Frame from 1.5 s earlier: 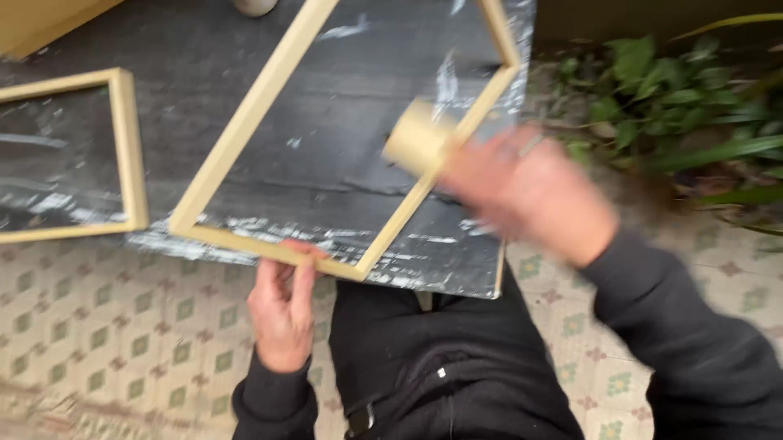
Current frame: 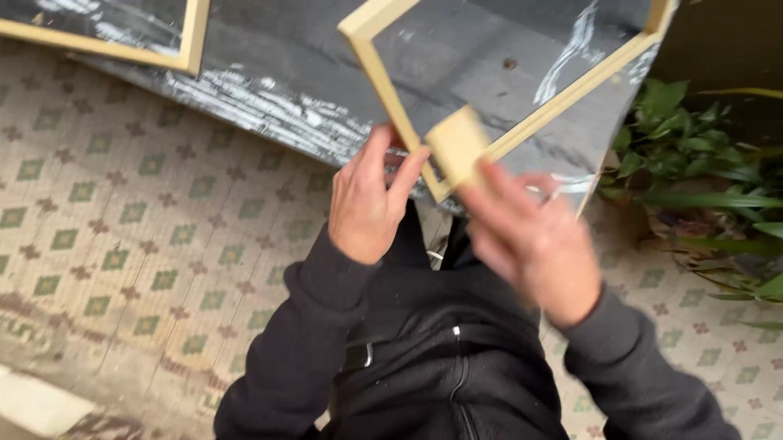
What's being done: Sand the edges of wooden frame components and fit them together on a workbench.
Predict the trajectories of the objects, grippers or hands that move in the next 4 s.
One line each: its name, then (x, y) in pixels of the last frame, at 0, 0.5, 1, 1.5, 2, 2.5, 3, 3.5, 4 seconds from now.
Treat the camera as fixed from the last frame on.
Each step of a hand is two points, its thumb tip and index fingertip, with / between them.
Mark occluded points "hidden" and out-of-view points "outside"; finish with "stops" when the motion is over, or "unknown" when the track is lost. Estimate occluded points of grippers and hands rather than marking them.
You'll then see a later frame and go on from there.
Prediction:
large rectangular wooden frame: (508, 49) (517, 50) (508, 41) (468, 95) (514, 105) (533, 69) (519, 108) (515, 111) (510, 108)
long wooden sanding block: (489, 196) (505, 197) (591, 181) (658, 253) (604, 290) (615, 263) (584, 254) (577, 247) (582, 236)
left hand: (428, 149)/(410, 137) (434, 150)/(414, 137) (423, 148)/(412, 132) (391, 239)/(389, 223) (448, 245)/(441, 251) (548, 224)/(577, 197) (518, 267)/(547, 251) (524, 253)/(546, 241) (526, 249)/(577, 222)
right hand: (498, 226)/(485, 178) (498, 233)/(492, 186) (578, 213)/(571, 162) (660, 250)/(689, 217) (618, 288)/(634, 248) (637, 266)/(638, 220) (596, 257)/(609, 213) (584, 250)/(606, 212) (585, 238)/(606, 202)

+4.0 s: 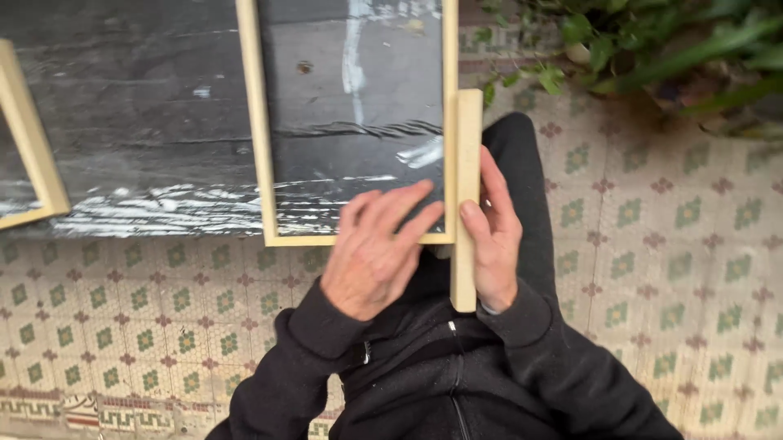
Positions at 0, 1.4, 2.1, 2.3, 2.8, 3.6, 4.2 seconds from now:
large rectangular wooden frame: (355, 104) (358, 120) (366, 106) (366, 113) (364, 116) (324, 143) (306, 151)
long wooden sanding block: (466, 200) (466, 202) outside (465, 163) (463, 149) (458, 65) (460, 135)
left hand: (410, 241)/(431, 199) (437, 249)/(443, 185) (434, 255)/(441, 194) (435, 255)/(440, 195) (434, 256)/(439, 193) (419, 266)/(418, 216) (410, 279)/(399, 237)
right hand: (464, 204)/(479, 153) (465, 199)/(484, 144) outside (464, 156)/(481, 107) (463, 124)/(480, 75) (452, 75)/(473, 1) (459, 158)/(473, 99)

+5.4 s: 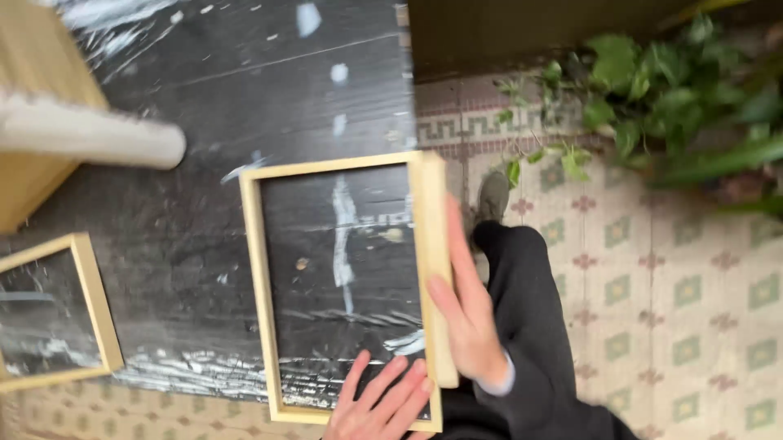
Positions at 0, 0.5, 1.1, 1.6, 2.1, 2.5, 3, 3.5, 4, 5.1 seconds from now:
large rectangular wooden frame: (346, 293) (361, 275) (360, 272) (361, 278) (360, 276) (344, 283) (339, 274) (347, 281) (343, 286) (348, 280)
long wooden sanding block: (434, 269) (447, 162) (431, 181) (433, 260) (438, 276) (441, 323) (437, 301) (436, 263) (440, 277) (444, 367)
left hand: (426, 423)/(420, 376) (433, 433)/(436, 379) (431, 435)/(433, 385) (428, 431)/(429, 379) (429, 433)/(428, 379) (428, 427)/(427, 377) (421, 423)/(422, 373) (427, 411)/(430, 363) (421, 426)/(423, 372) (430, 423)/(425, 367)
right hand: (430, 245)/(442, 179) (454, 181)/(468, 123) (452, 198)/(449, 131) (418, 273)/(454, 191) (423, 287)/(457, 213) (437, 328)/(454, 264) (430, 310)/(447, 246) (434, 249)/(450, 198) (435, 279)/(454, 226) (435, 392)/(461, 313)

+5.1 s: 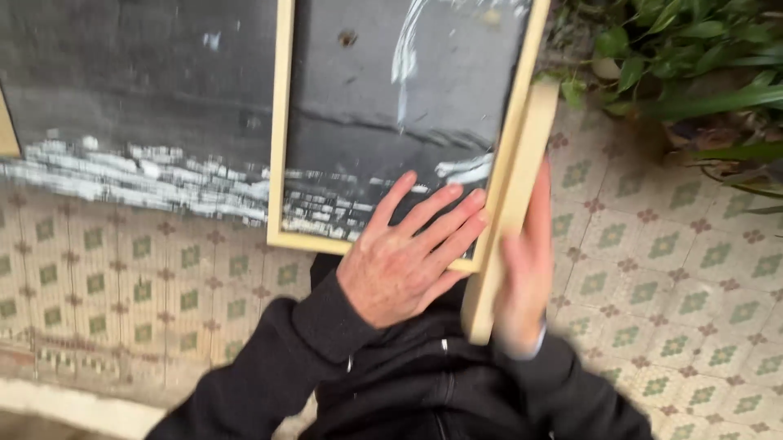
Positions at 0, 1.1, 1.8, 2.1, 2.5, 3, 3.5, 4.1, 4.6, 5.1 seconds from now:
large rectangular wooden frame: (404, 98) (397, 86) (401, 92) (393, 91) (394, 106) (390, 100) (404, 85) (398, 92) (400, 79) (385, 90)
long wooden sanding block: (513, 210) (546, 50) (519, 204) (502, 220) (526, 145) (535, 96) (501, 220) (555, 46) (611, 116) (610, 208)
left hand: (462, 278)/(485, 211) (461, 273)/(482, 211) (459, 280)/(474, 206) (462, 275)/(473, 203) (458, 282)/(472, 209) (453, 271)/(472, 200) (465, 273)/(472, 200) (461, 277)/(477, 205) (456, 283)/(473, 207) (448, 282)/(460, 270)
right hand: (510, 229)/(538, 157) (544, 31)/outside (517, 211)/(548, 139) (489, 233)/(536, 164) (507, 174)/(542, 106) (534, 83)/(584, 5) (496, 229)/(539, 158) (535, 97)/(578, 4) (614, 128)/(646, 77) (613, 204)/(636, 172)

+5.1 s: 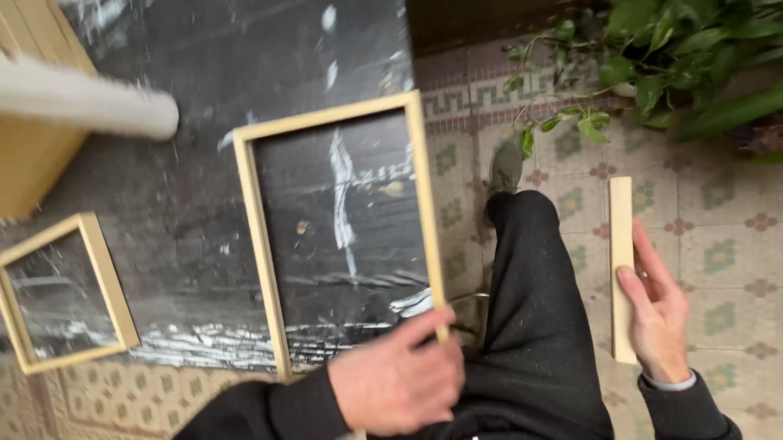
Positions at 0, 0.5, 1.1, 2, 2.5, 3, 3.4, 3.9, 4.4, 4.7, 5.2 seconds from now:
long wooden sanding block: (623, 269) (651, 300) (636, 311) (624, 265) (619, 257) (530, 249) (440, 199) (446, 270) (431, 214) (449, 288) (416, 177)
left hand: (428, 398)/(437, 384) (416, 233)/(459, 217) (425, 311)/(443, 292) (369, 195)/(405, 166) (371, 215)/(412, 193) (398, 162)/(409, 93) (425, 200)/(403, 111) (420, 202)/(391, 109) (418, 202)/(391, 108) (416, 201)/(389, 110) (416, 202)/(388, 115)
right hand: (622, 266)/(641, 223) (649, 301)/(669, 256) (634, 315)/(654, 268) (623, 271)/(632, 230) (617, 265)/(627, 224) (536, 274)/(548, 218) (448, 248)/(448, 192) (448, 298)/(449, 246) (444, 252)/(437, 201) (439, 305)/(445, 256) (424, 223)/(425, 170)

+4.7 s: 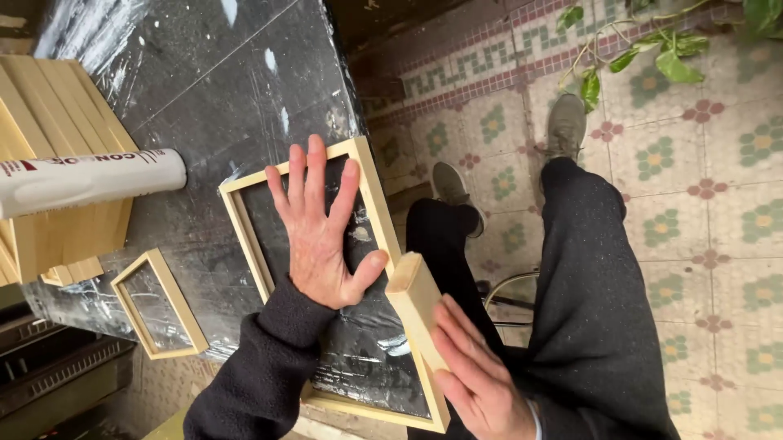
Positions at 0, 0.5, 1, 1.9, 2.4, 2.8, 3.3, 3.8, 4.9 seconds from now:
long wooden sanding block: (431, 340) (395, 214) (380, 179) (427, 323) (416, 268) (410, 258) (378, 157) (399, 254) (378, 163)
right hand: (425, 354)/(422, 309) (410, 261)/(402, 207) (402, 244)/(391, 189) (435, 353)/(423, 313) (442, 283)/(434, 233) (446, 279)/(432, 230) (398, 217)/(392, 163) (415, 305)/(404, 264) (394, 217)/(392, 167)

